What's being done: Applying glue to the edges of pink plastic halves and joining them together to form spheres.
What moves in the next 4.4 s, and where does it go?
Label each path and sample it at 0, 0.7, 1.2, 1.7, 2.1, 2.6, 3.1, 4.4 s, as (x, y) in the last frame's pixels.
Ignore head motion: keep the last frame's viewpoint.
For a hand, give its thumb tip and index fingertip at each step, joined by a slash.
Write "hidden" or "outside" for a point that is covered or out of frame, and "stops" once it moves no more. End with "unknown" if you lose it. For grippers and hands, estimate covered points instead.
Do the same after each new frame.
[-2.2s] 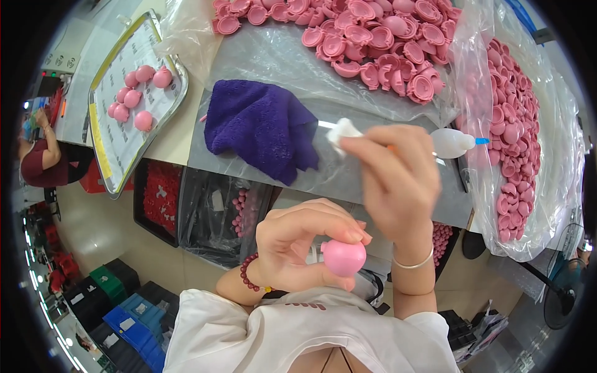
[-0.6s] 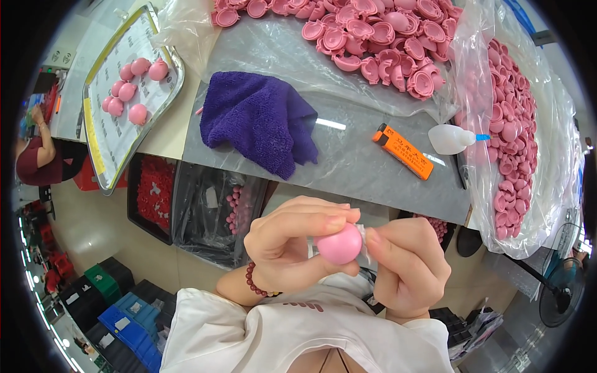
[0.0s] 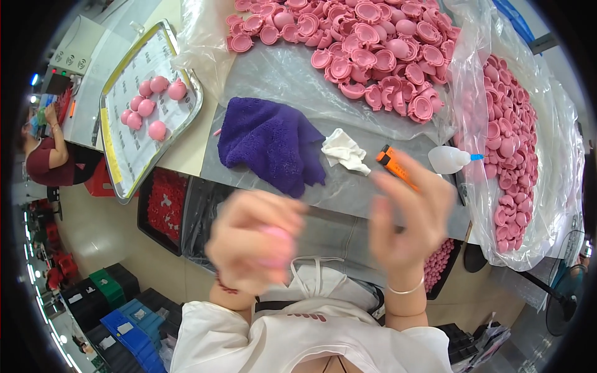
pink plastic sphere: (274, 246) (160, 95) stops
glue bottle with blue tip: (451, 159) (467, 178) (467, 219) (432, 256) (476, 280) (450, 309) (454, 302) (453, 169)
pink plastic half shell: hidden (324, 57) (339, 162) (389, 233) (389, 259) (392, 258) (392, 260) (386, 259)
left hand: (286, 269)/(271, 227) (319, 65)/(321, 49) (342, 156)/(349, 129) (386, 261)/(392, 217) (367, 279)/(393, 231) (379, 279)/(385, 225) (381, 284)/(385, 230) (360, 272)/(386, 231)
right hand: (395, 197)/(399, 175) (464, 174)/(473, 165) (472, 231)/(458, 197) (435, 274)/(421, 234) (468, 317)/(481, 256) (437, 362)/(442, 280) (441, 355)/(447, 268) (484, 186)/(503, 177)

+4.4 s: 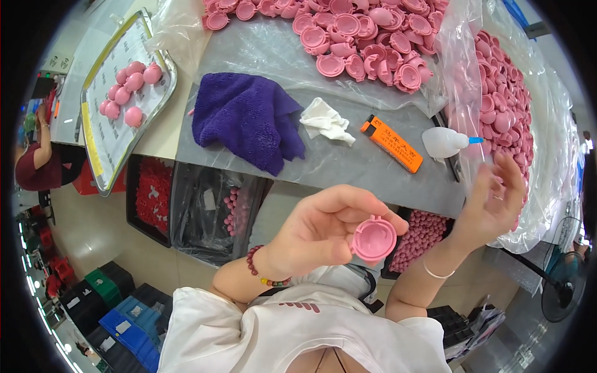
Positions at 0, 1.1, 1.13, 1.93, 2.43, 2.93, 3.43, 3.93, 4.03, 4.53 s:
glue bottle with blue tip: (446, 142) (446, 142) (446, 142) (446, 142) (446, 142) (462, 170) (450, 156) (457, 167) (456, 167) (448, 168)
pink plastic half shell: (374, 239) (373, 223) (375, 223) (377, 231) (367, 233) (354, 223) (359, 243) (131, 89) (138, 92) hidden
pink plastic half shell: hidden (426, 188) (426, 188) (380, 239) (369, 242) (353, 230) (359, 252) (131, 92) (138, 94) hidden
left hand: (345, 254)/(373, 207) (364, 249)/(376, 192) (366, 248)/(377, 194) (382, 267)/(389, 211) (367, 280)/(377, 217) (342, 259)/(367, 200) (366, 287)/(373, 230) (146, 91)/(137, 80) (144, 87)/(140, 78) (218, 5)/(218, 6)
right hand: (480, 161)/(499, 152) (435, 199)/(441, 178) (433, 203)/(440, 181) (385, 245)/(400, 240) (459, 161)/(482, 147) (458, 167)/(459, 149) (440, 157)/(450, 144) (453, 169)/(452, 149) (451, 169)/(451, 150) (438, 169)/(440, 154)

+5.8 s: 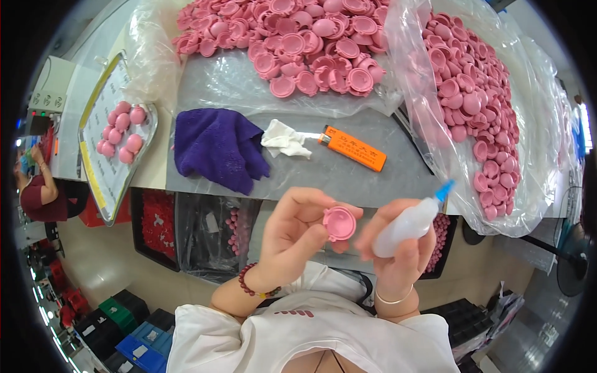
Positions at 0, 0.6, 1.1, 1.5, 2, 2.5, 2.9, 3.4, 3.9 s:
glue bottle with blue tip: (407, 227) (415, 294) (414, 287) (418, 284) (420, 154) (405, 137) stops
pink plastic half shell: (340, 224) (344, 240) (344, 245) (340, 246) (333, 259) (338, 245) (348, 244) (343, 234) (351, 232)
pink plastic half shell: hidden hidden hidden hidden hidden hidden (487, 197) (397, 190) (393, 232)
left hand: (328, 231)/(338, 194) (338, 265)/(335, 210) (339, 273)/(336, 220) (335, 272)/(336, 223) (322, 275)/(331, 236) (306, 266)/(339, 215) (335, 271)/(346, 218) (332, 257)/(336, 202) (346, 260)/(347, 211)
right hand: (418, 243)/(392, 205) (411, 352)/(404, 264) (413, 348)/(406, 253) (418, 346)/(411, 248) (431, 164)/(446, 141) (505, 178)/(518, 173) (483, 189)/(490, 175) (409, 196)/(406, 186) (393, 229)/(397, 207)

